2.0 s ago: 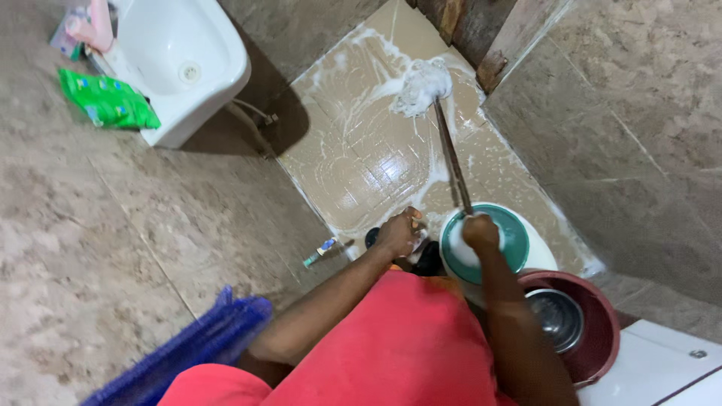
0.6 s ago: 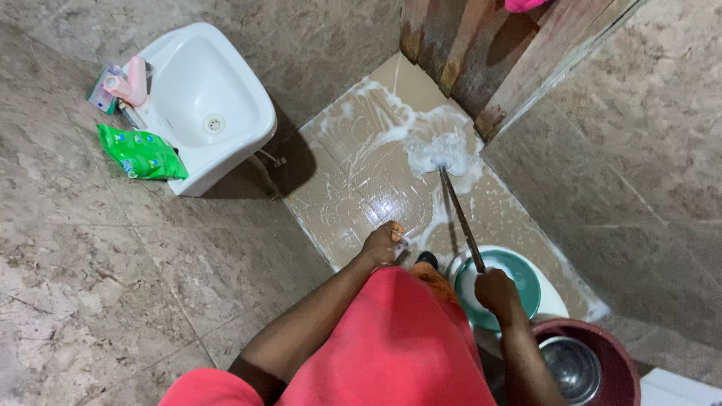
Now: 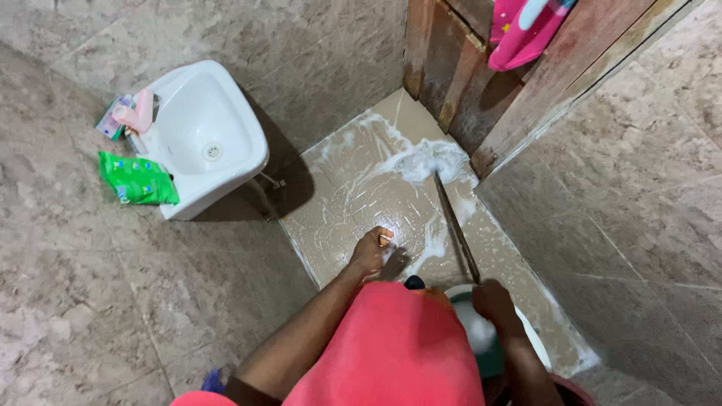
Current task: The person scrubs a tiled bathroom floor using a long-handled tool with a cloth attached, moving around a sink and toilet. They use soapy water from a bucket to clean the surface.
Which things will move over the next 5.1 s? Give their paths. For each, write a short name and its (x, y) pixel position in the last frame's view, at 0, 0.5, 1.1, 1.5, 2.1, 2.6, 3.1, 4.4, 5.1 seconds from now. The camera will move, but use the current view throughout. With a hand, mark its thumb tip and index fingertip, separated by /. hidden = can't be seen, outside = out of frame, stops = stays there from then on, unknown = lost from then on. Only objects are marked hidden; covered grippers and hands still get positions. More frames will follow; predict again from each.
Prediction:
wooden-handled mop with white cloth head: (450, 212) (446, 196) (405, 117) (430, 172) (409, 143) (395, 126) (414, 168) (402, 109) (403, 136)
left hand: (390, 247)/(389, 238) (399, 223)/(400, 215) (368, 168)/(368, 164) (403, 196)/(405, 189) (377, 185)/(374, 181) (363, 180)/(360, 177) (396, 200)/(398, 188) (362, 176)/(361, 173) (367, 184)/(366, 181)
right hand: (476, 287)/(482, 293) (473, 275)/(478, 281) (432, 169)/(433, 170) (463, 243)/(465, 256) (432, 200)/(439, 206) (415, 179)/(417, 189) (442, 215)/(440, 225) (404, 157)/(403, 164) (407, 188)/(413, 191)

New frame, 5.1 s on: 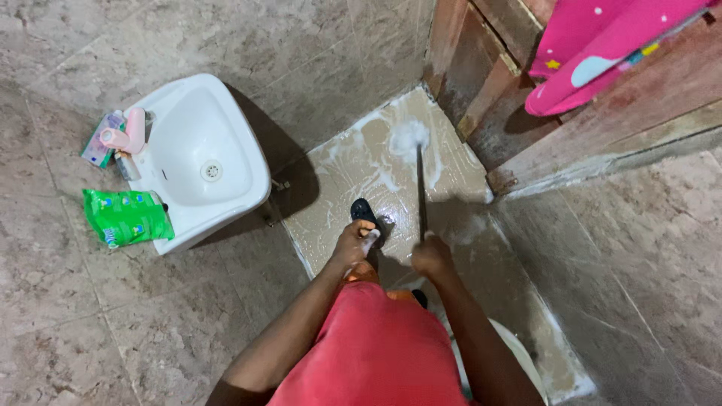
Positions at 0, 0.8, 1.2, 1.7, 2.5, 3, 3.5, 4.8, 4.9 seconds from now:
wooden-handled mop with white cloth head: (421, 184) (448, 219) (446, 187) (466, 231) (467, 229) (464, 278) (446, 208) (418, 158) (414, 165)
left hand: (377, 234)/(375, 228) (417, 243)/(414, 237) (389, 234)/(387, 228) (410, 243)/(411, 238) (395, 273)/(395, 267) (412, 267)/(412, 261) (390, 267)/(390, 261) (358, 248)/(359, 245) (362, 250)/(363, 245)
right hand: (419, 244)/(426, 245) (468, 306)/(462, 310) (448, 242)/(446, 254) (494, 312)/(489, 324) (460, 320)/(468, 302) (477, 371)/(473, 382) (433, 254)/(433, 262) (426, 215)/(430, 220) (428, 222)/(427, 228)

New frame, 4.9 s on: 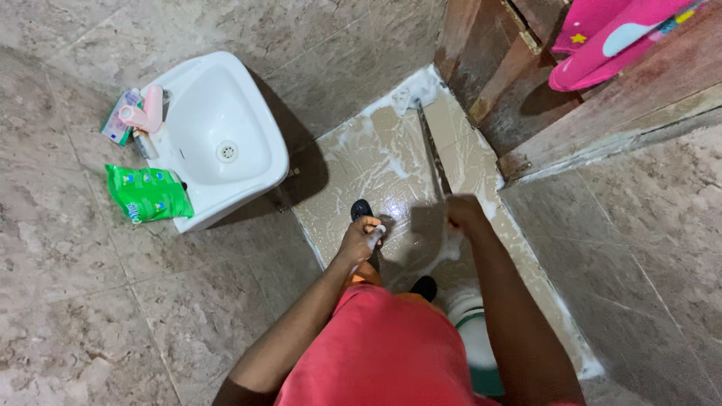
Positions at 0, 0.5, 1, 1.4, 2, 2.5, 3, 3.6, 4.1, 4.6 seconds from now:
wooden-handled mop with white cloth head: (431, 144) (447, 239) (406, 160) (431, 189) (404, 184) (379, 177) (397, 220) (411, 214) (476, 247) (445, 155)
left hand: (381, 230)/(381, 225) (416, 240)/(415, 238) (376, 231)/(374, 228) (404, 215)/(404, 211) (394, 216)/(393, 213) (396, 227)/(396, 220) (400, 232)/(398, 229) (406, 238)/(405, 235) (428, 241)/(428, 237) (395, 237)/(397, 237)
right hand: (445, 202)/(445, 208) (478, 324)/(479, 334) (412, 223)/(414, 231) (467, 272)/(473, 267) (442, 267)/(446, 259) (411, 239)/(415, 235) (442, 287)/(443, 278) (485, 262)/(492, 260) (521, 324)/(531, 329) (468, 211)/(473, 225)

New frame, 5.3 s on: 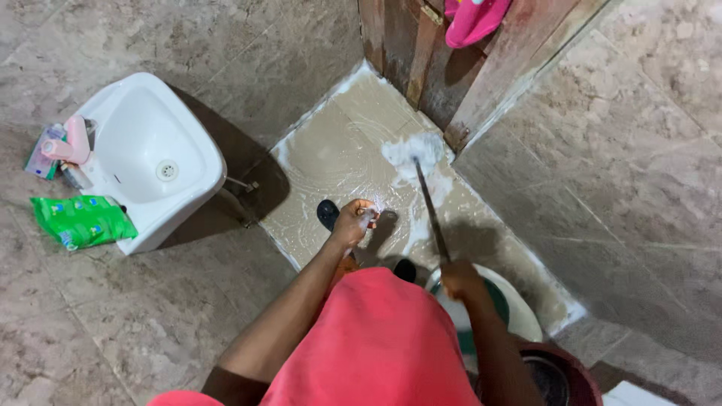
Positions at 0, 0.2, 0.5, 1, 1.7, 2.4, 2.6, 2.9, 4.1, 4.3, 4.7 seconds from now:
wooden-handled mop with white cloth head: (428, 201) (437, 182) (456, 227) (446, 210) (434, 246) (403, 261) (388, 258) (346, 198) (363, 142) (392, 157) (375, 100)
left hand: (373, 210)/(376, 209) (379, 216)/(380, 212) (388, 233)/(390, 231) (413, 252)/(412, 250) (447, 315)/(443, 296) (381, 287)/(372, 281) (376, 279)/(367, 273) (368, 270)/(360, 266) (318, 180)/(318, 175) (299, 163)/(297, 161) (302, 150)/(302, 148)
right hand: (453, 266)/(453, 264) (454, 257)/(457, 259) (477, 309)/(476, 325) (454, 283)/(454, 296) (450, 319)/(456, 324) (455, 344)/(467, 349) (435, 324)/(446, 330) (395, 257)/(401, 258) (421, 199)/(427, 214) (449, 212)/(452, 231) (439, 145)/(450, 159)

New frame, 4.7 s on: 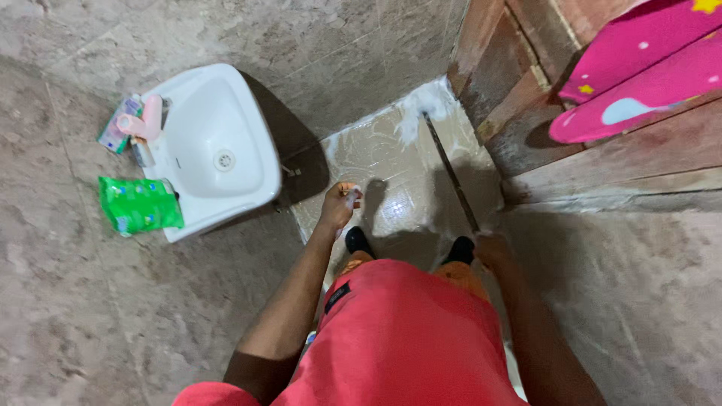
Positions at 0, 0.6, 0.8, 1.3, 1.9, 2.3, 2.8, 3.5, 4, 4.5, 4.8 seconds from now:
wooden-handled mop with white cloth head: (447, 167) (516, 224) (489, 211) (440, 199) (370, 182) (391, 148) (339, 124) (410, 31) (387, 96) (339, 154) (333, 137)
left hand: (357, 192)/(357, 189) (429, 213)/(428, 211) (416, 216)/(416, 213) (385, 255)/(385, 253) (357, 210)/(358, 209) (308, 249)/(309, 248) (328, 192)/(329, 191) (373, 129)/(372, 130) (353, 168)/(352, 167) (331, 218)/(330, 216) (334, 188)/(333, 187)
right hand: (496, 239)/(501, 256) (580, 295)/(575, 299) (551, 271)/(550, 273) (509, 239)/(514, 238) (437, 196)/(452, 199) (464, 118)/(480, 118) (395, 102)/(409, 98) outside (426, 33)/(438, 28) (395, 127)/(402, 123) (386, 76)/(387, 73)

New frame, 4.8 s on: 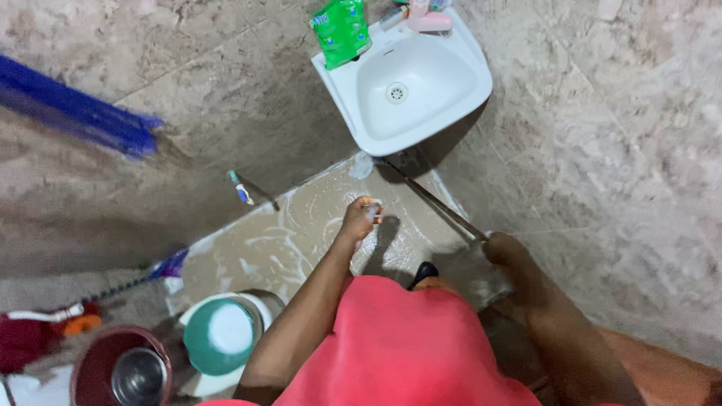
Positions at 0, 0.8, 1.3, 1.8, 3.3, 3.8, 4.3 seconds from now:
wooden-handled mop with white cloth head: (429, 196) (451, 203) (444, 239) (397, 216) (360, 226) (339, 255) (408, 281)
left hand: (377, 205)/(379, 203) (401, 238)/(401, 237) (399, 238)/(398, 237) (389, 245)/(388, 246) (313, 235)/(315, 233) (372, 230)/(360, 229) (446, 231)/(436, 230)
right hand: (492, 244)/(496, 244) (501, 258)/(503, 256) (502, 267)/(504, 261) (459, 262)/(461, 255) (417, 202)/(425, 196) (404, 211)/(401, 212) (470, 219)/(465, 223)

